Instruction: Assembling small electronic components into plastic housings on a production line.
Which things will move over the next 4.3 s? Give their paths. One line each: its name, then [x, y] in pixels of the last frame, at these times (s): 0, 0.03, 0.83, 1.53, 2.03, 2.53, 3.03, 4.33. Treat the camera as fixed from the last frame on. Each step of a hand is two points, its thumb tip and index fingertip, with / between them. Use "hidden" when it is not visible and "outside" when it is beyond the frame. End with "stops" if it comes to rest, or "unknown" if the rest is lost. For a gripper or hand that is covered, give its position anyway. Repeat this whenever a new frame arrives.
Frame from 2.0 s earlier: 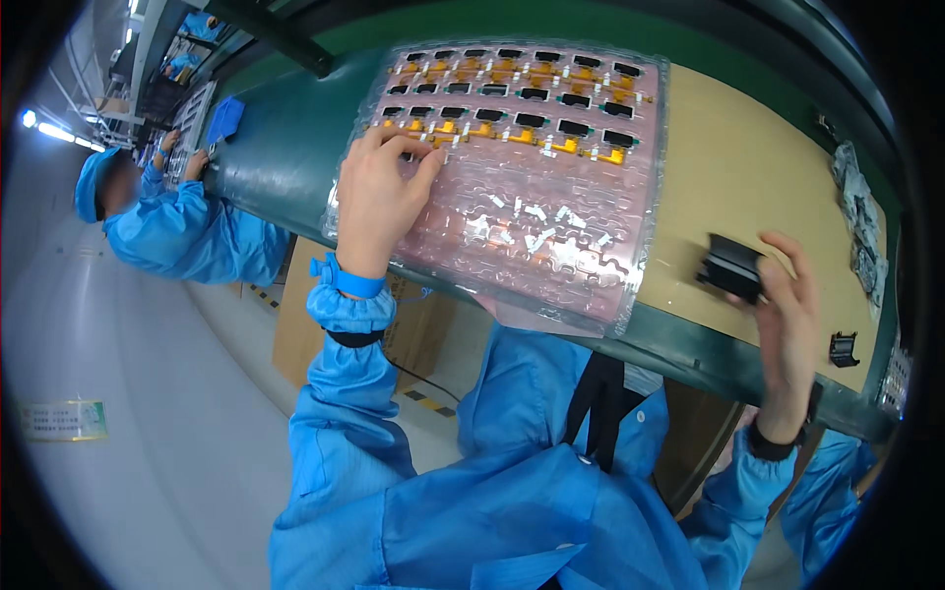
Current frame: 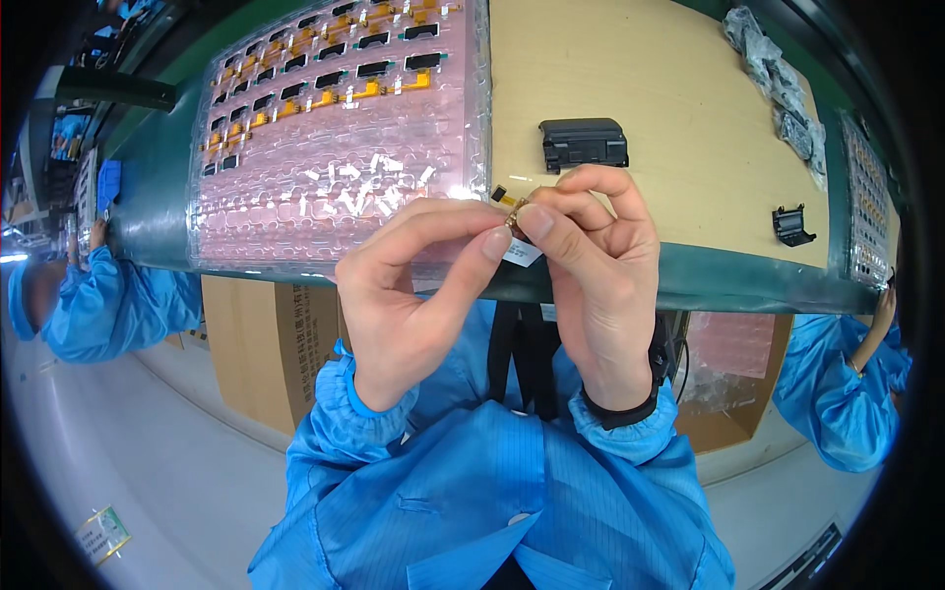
black plastic housing: [583, 145] [583, 145] [583, 145] [602, 174] [660, 185] [651, 186] [655, 189] [656, 196]
small display with orange flex cable: [515, 232] [515, 232] [687, 275] [691, 275] [690, 248] [650, 252] [657, 260] [658, 269]
left hand: [494, 242]/[494, 219] [492, 242]/[493, 221] [530, 193]/[507, 143] [580, 179]/[564, 146] [618, 219]/[620, 160] [614, 234]/[629, 172] [615, 235]/[639, 182] [610, 245]/[635, 191]

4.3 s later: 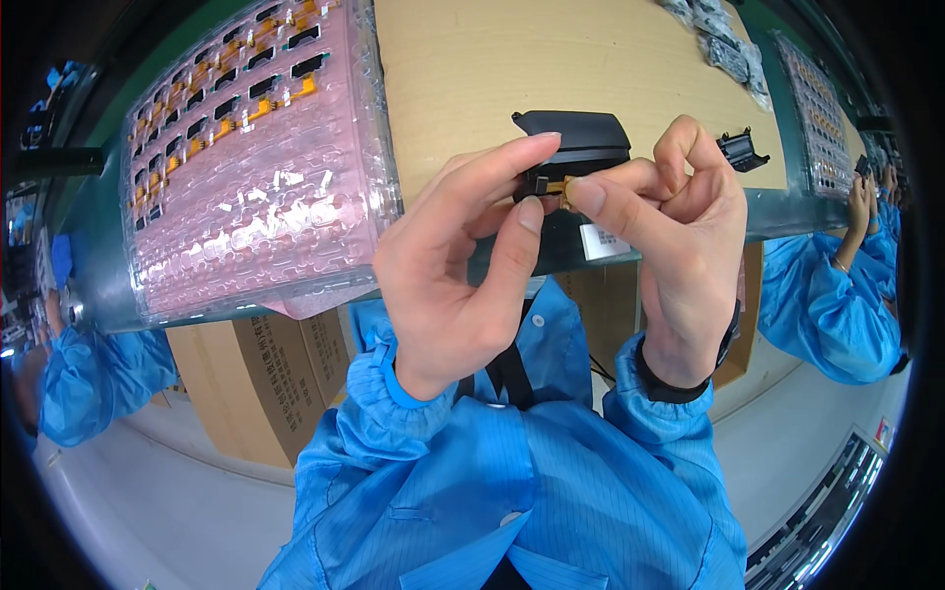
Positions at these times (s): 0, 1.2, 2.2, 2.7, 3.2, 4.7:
black plastic housing: [573, 145] [540, 145] [519, 155] [526, 171] [527, 174] [574, 178]
small display with orange flex cable: [591, 223] [538, 201] [534, 188] [530, 205] [527, 217] [552, 211]
left hand: [529, 209]/[543, 142] [489, 189]/[450, 114] [466, 206]/[421, 125] [481, 166]/[437, 108] [476, 173]/[423, 110] [508, 215]/[518, 183]
right hand: [595, 190]/[673, 178] [633, 180]/[680, 166] [513, 189]/[524, 144] [599, 167]/[560, 168] [599, 178]/[565, 180] [547, 229]/[571, 218]

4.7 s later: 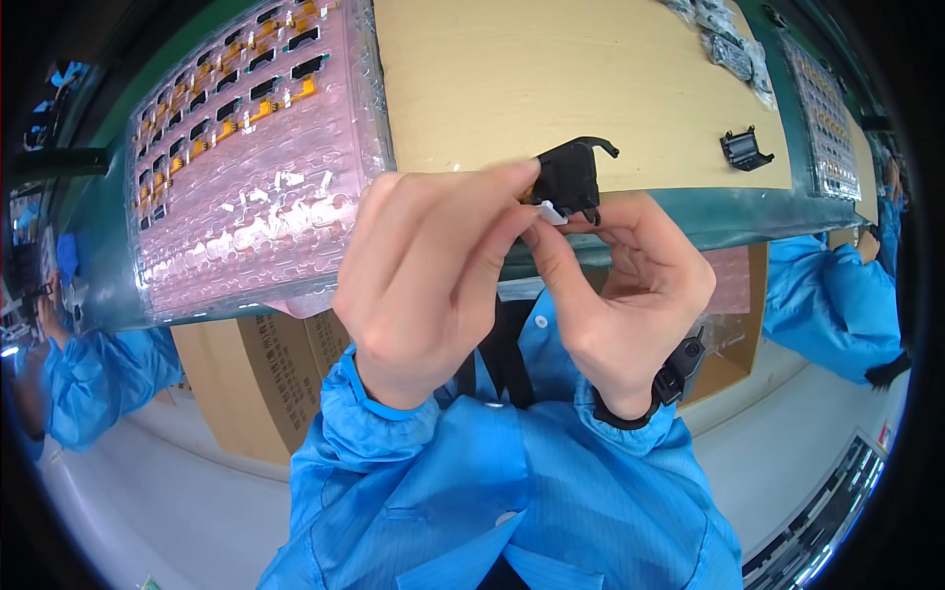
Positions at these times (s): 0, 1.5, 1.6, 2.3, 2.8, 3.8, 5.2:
black plastic housing: [569, 177] [519, 144] [498, 137] [494, 151] [494, 160] outside outside
small display with orange flex cable: [548, 211] [514, 193] [500, 189] [499, 188] [491, 193] outside hidden
left hand: [503, 216]/[512, 183] [428, 202]/[430, 129] [440, 209]/[440, 129] [462, 186]/[416, 129] [457, 186]/[375, 119] [390, 279]/[319, 229] [262, 372]/[255, 370]
right hand: [544, 230]/[567, 218] [558, 225]/[560, 193] [562, 217]/[558, 183] [569, 184]/[583, 127] [531, 176]/[516, 170] outside outside

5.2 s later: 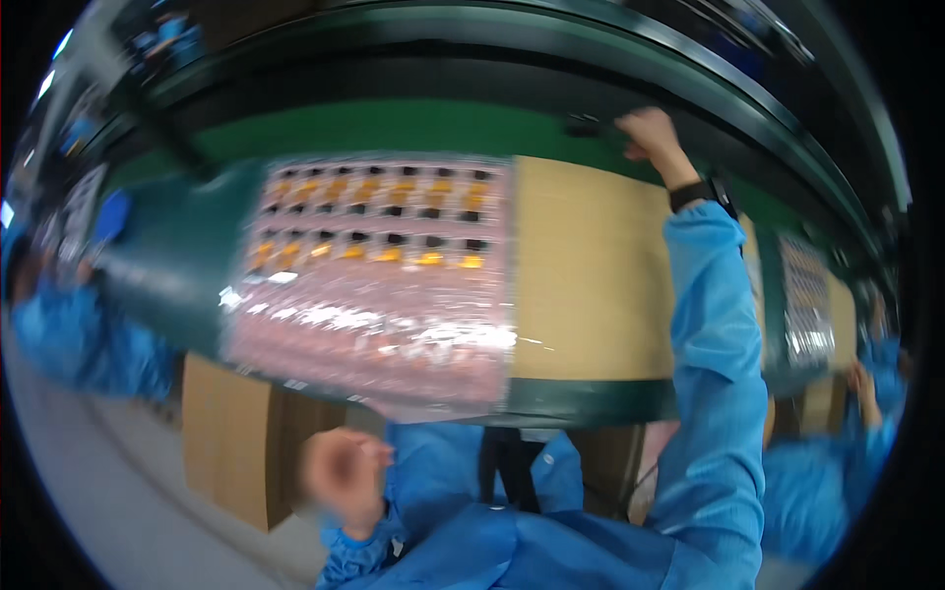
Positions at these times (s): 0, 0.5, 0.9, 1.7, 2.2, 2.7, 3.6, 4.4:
black plastic housing: hidden [727, 343] [722, 317] [597, 326] [593, 329] [593, 329] [593, 329] [605, 317]
small display with orange flex cable: [300, 268] [300, 268] [300, 268] [288, 262] [484, 366] [528, 382] [538, 413] [658, 391]
left hand: [364, 441]/[357, 438] [312, 394]/[308, 384] [315, 304]/[311, 286] [289, 265]/[272, 266] [463, 389]/[478, 390] [515, 388]/[518, 372] [469, 378]/[467, 371] [603, 330]/[594, 294]
right hand: [620, 120]/[628, 134] [724, 356]/[745, 333] [741, 325]/[723, 289] [613, 325]/[633, 316] [509, 365]/[490, 355] [551, 376]/[541, 365] [542, 388]/[533, 390] [684, 377]/[670, 383]

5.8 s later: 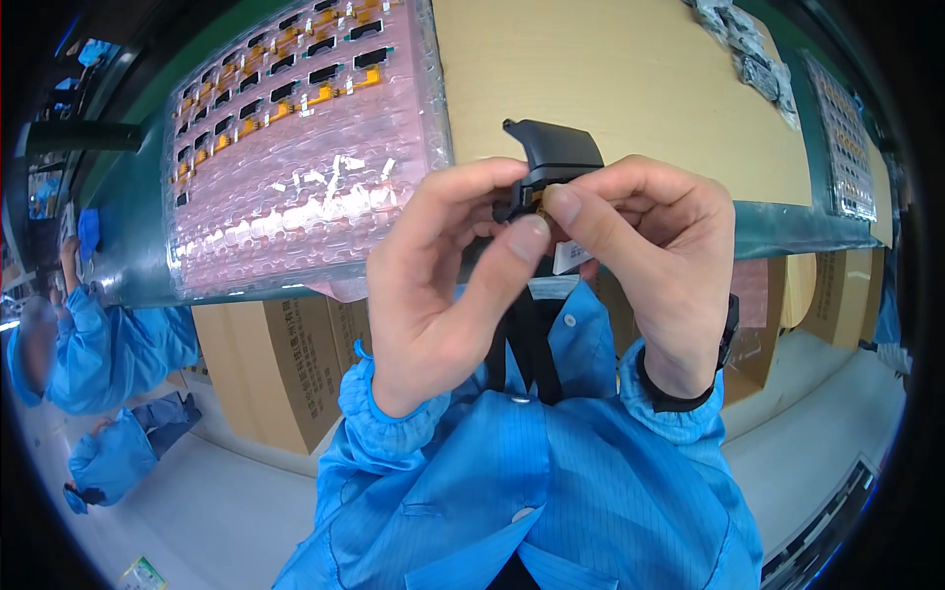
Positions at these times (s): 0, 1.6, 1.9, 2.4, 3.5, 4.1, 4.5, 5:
black plastic housing: [549, 162] [524, 162] [537, 164] [532, 151] [572, 181] [558, 163] [526, 174] [515, 184]
small display with orange flex cable: [561, 240] [530, 197] [544, 208] [537, 190] [557, 202] [553, 183] [525, 200] [514, 213]
left hand: [526, 233]/[523, 175] [452, 170]/[461, 154] [486, 183]/[470, 167] [474, 160]/[457, 151] [522, 227]/[535, 195] [381, 227]/[379, 205] [436, 199]/[421, 142] [417, 192]/[435, 141]
right hand: [565, 196]/[559, 192] [570, 161]/[541, 178] [597, 168]/[562, 177] [544, 219]/[546, 160] [568, 224]/[586, 205] [556, 206]/[566, 179] [530, 223]/[531, 180] [554, 227]/[543, 209]

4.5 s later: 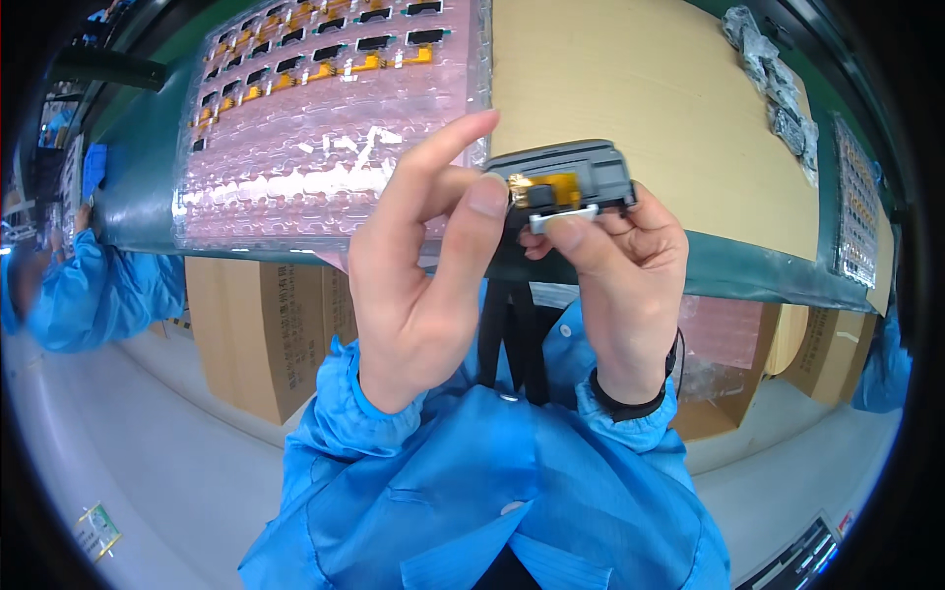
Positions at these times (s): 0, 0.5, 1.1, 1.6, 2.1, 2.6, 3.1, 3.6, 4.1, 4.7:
black plastic housing: [564, 178] [547, 187] [549, 163] [541, 170] [551, 151] [558, 154] outside outside stops
small display with orange flex cable: [555, 204] [536, 215] [552, 199] [549, 200] [560, 174] [566, 177] outside outside stops
black housing in clear plastic bag: [741, 29] [741, 29] [741, 29] [741, 29] [741, 29] [741, 29] [738, 28] [737, 27] [676, 31] [732, 71]
left hand: [481, 185]/[473, 126] [466, 174]/[487, 128] [517, 221]/[522, 145] [512, 178]/[476, 110] [535, 157]/[483, 91] [525, 190]/[464, 95] [338, 173]/[357, 176] [276, 173]/[299, 129] [542, 24]/outside [700, 58]/[691, 42]
right hand: [566, 226]/[572, 184] [585, 234]/[588, 214] [600, 220]/[607, 187] [584, 193]/[566, 177] [600, 163]/[581, 154] [600, 181]/[601, 161] outside [728, 46]/[735, 15] [653, 21]/[644, 18] [713, 52]/[685, 43]

